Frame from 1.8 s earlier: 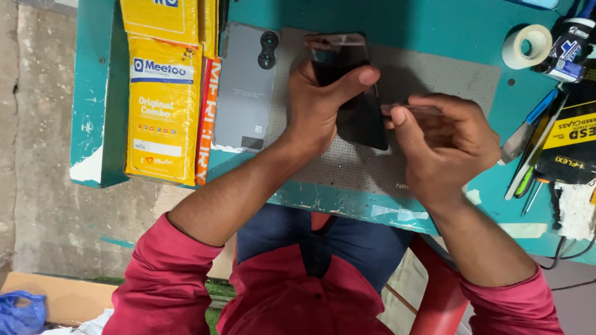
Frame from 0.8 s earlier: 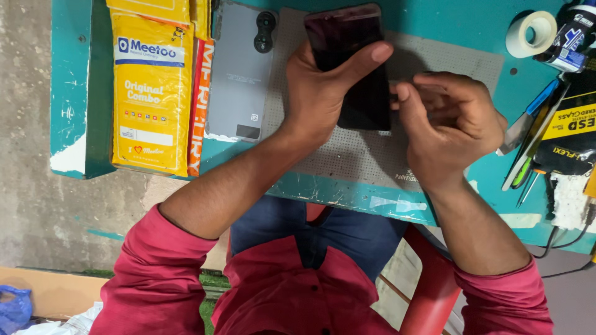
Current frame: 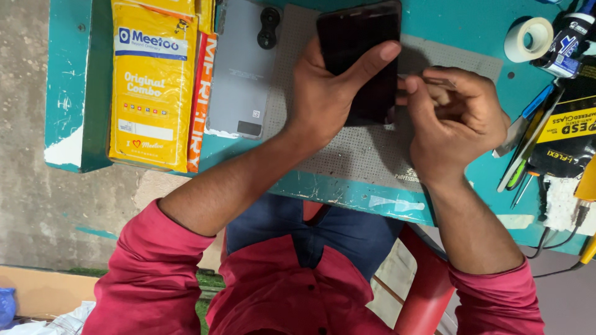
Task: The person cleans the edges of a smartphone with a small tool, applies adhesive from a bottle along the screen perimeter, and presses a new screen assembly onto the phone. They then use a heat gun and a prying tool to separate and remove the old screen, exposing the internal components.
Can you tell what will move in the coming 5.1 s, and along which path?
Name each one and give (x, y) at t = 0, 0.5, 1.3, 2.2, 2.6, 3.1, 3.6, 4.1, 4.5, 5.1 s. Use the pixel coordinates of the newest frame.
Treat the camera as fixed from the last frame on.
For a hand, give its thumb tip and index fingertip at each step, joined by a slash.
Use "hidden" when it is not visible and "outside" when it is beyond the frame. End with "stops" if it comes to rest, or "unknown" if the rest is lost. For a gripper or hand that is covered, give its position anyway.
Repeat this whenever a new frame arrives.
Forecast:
small metal scalpel blade: (426, 80) (424, 77) (412, 74) (417, 70) (416, 78) (416, 81) (418, 82) (423, 75) (421, 71) (420, 70)
left hand: (386, 56)/(383, 50) (382, 49)/(382, 47) (360, 33)/(361, 47) (362, 40)/(373, 47) (359, 42)/(377, 33) (362, 34)/(384, 39) (333, 17)/(388, 24) outside/(396, 43) (285, 3)/(388, 33) (296, 6)/(384, 38)
right hand: (415, 76)/(435, 71) (416, 73)/(433, 80) (402, 73)/(416, 80) (412, 71)/(425, 69) (408, 82)/(427, 85) (410, 84)/(430, 87) (409, 85)/(425, 88) (413, 79)/(429, 81) (412, 75)/(429, 76) (410, 72)/(428, 70)

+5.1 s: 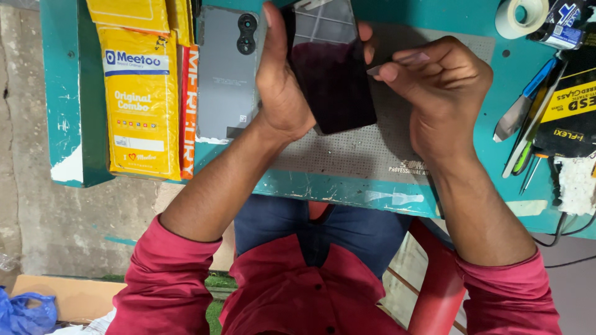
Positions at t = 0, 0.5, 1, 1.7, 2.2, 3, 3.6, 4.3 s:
small metal scalpel blade: (399, 63) (403, 62) (398, 61) (386, 56) (388, 66) (395, 79) (396, 79) (400, 78)
black and yellow ESD tempered glass sheet: (572, 103) (572, 103) (572, 103) (572, 103) outside (413, 155) (412, 150) (413, 148)
left hand: (260, 14)/(351, 36) (272, 19)/(358, 38) (260, 5)/(350, 36) (260, 0)/(333, 20) (266, 5)/(338, 20) (276, 15)/(354, 37) (273, 16)/(354, 39) (279, 16)/(362, 43)
right hand: (390, 67)/(407, 63) (391, 64)/(409, 65) (385, 68)/(393, 48) (556, 98)/outside outside (419, 148)/(446, 113) (417, 143)/(447, 109) (422, 141)/(445, 108)

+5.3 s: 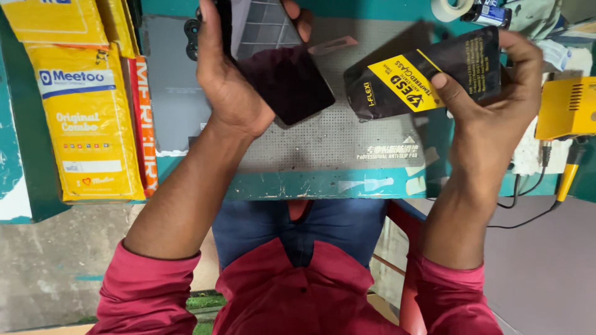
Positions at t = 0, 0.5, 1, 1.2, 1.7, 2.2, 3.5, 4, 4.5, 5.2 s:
black smartphone: (276, 56) (272, 61) (272, 62) (274, 60) (277, 58) (278, 58) (298, 74) (293, 74) (297, 78) (297, 80)
small metal scalpel blade: (332, 46) (329, 49) (328, 49) (329, 51) (335, 58) (340, 56) (359, 88) (358, 87) (356, 93) hidden
black and yellow ESD tempered glass sheet: (421, 76) (421, 106) (436, 74) (414, 79) (488, 43) (460, 67) (380, 166) (387, 157) (411, 147) (416, 133)
left hand: (198, 7)/(275, 13) (204, 20)/(275, 34) (200, 15)/(271, 25) (198, 14)/(273, 24) (205, 13)/(276, 9) (209, 13)/(281, 20) (250, 41)/(320, 52) (255, 37)/(323, 55) (269, 47)/(330, 60) (269, 48)/(329, 60)
right hand: (434, 80)/(489, 40) (449, 114)/(469, 93) (455, 97)/(489, 80) (438, 111)/(461, 90) (453, 75)/(458, 66) (384, 95)/(389, 91) (349, 111)/(374, 130) (355, 112)/(383, 132) (363, 108)/(392, 121) (364, 107)/(387, 112)

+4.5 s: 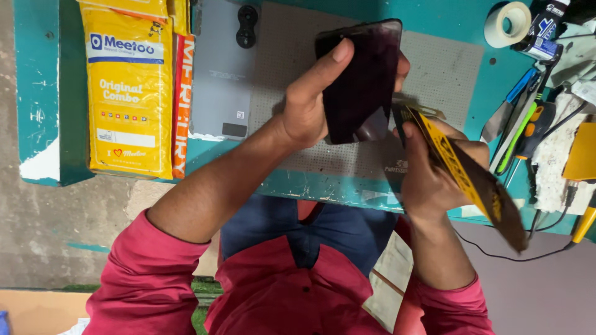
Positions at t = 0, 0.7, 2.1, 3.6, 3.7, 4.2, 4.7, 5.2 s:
black smartphone: (359, 82) (357, 83) (355, 84) (330, 71) (336, 65) (332, 61) (335, 66) (332, 66)
small metal scalpel blade: (418, 107) hidden hidden (403, 92) (410, 89) (406, 86) (398, 93) (569, 159)
black and yellow ESD tempered glass sheet: (458, 169) (466, 157) (482, 143) (288, 90) (288, 83) (287, 77) (303, 80) (269, 86)
left hand: (342, 46)/(395, 69) (340, 46)/(392, 68) (344, 42)/(388, 68) (289, 2)/(333, 55) outside/(332, 59) outside/(332, 55) (293, 2)/(335, 57) (289, 14)/(330, 72)
right hand: (411, 122)/(440, 140) (413, 121)/(437, 130) (386, 143)/(422, 110) (413, 97)/(415, 85) (418, 99)/(422, 88) (413, 92)/(417, 80) (415, 104)/(417, 90) (582, 172)/(584, 168)

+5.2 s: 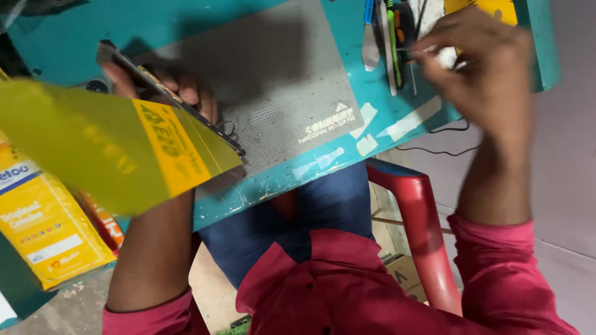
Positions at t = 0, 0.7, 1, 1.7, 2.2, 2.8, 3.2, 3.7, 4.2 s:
black smartphone: (172, 98) (182, 99) (182, 93) (172, 73) (134, 91) (163, 94) (177, 99) (190, 82) (216, 82)
black and yellow ESD tempered glass sheet: (126, 147) (142, 152) (159, 134) outside outside outside outside outside outside
left hand: (102, 81)/(168, 104) (112, 76)/(182, 103) (115, 71)/(184, 94) (122, 45)/(144, 27) (83, 55)/(137, 52) (139, 67)/(185, 69) (155, 73)/(197, 57) (185, 57)/(222, 56) (223, 72)/(249, 76)
right hand: (428, 54)/(424, 50) (474, 52)/(467, 49) (462, 51)/(459, 50) (228, 67)/(236, 59) (193, 80)/(185, 60) (191, 52)/(196, 50) (202, 45)/(207, 39) (230, 22)/(234, 2) (253, 35)/(265, 26)

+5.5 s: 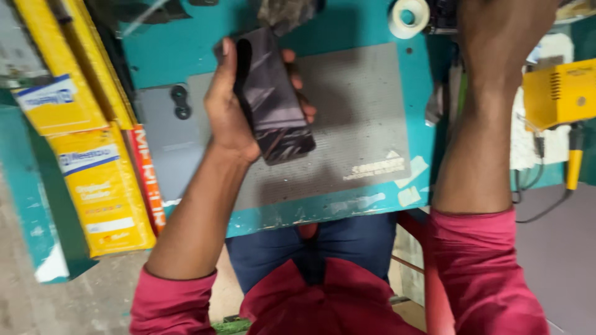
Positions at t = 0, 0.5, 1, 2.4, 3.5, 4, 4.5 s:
black smartphone: (272, 95) (280, 114) (283, 118) (281, 117) (277, 114) (275, 115) (269, 114)
black and yellow ESD tempered glass sheet: (291, 11) (329, 14) (332, 29) (331, 34) (336, 32) (332, 29) (321, 25)
dark bottle with needle nozzle: hidden outside (367, 14) (364, 21) hidden hidden hidden
left hand: (219, 44)/(289, 59) (225, 47)/(298, 63) (239, 47)/(310, 68) (237, 49)/(310, 74) (233, 43)/(300, 65) (228, 49)/(299, 67) (217, 52)/(293, 66)

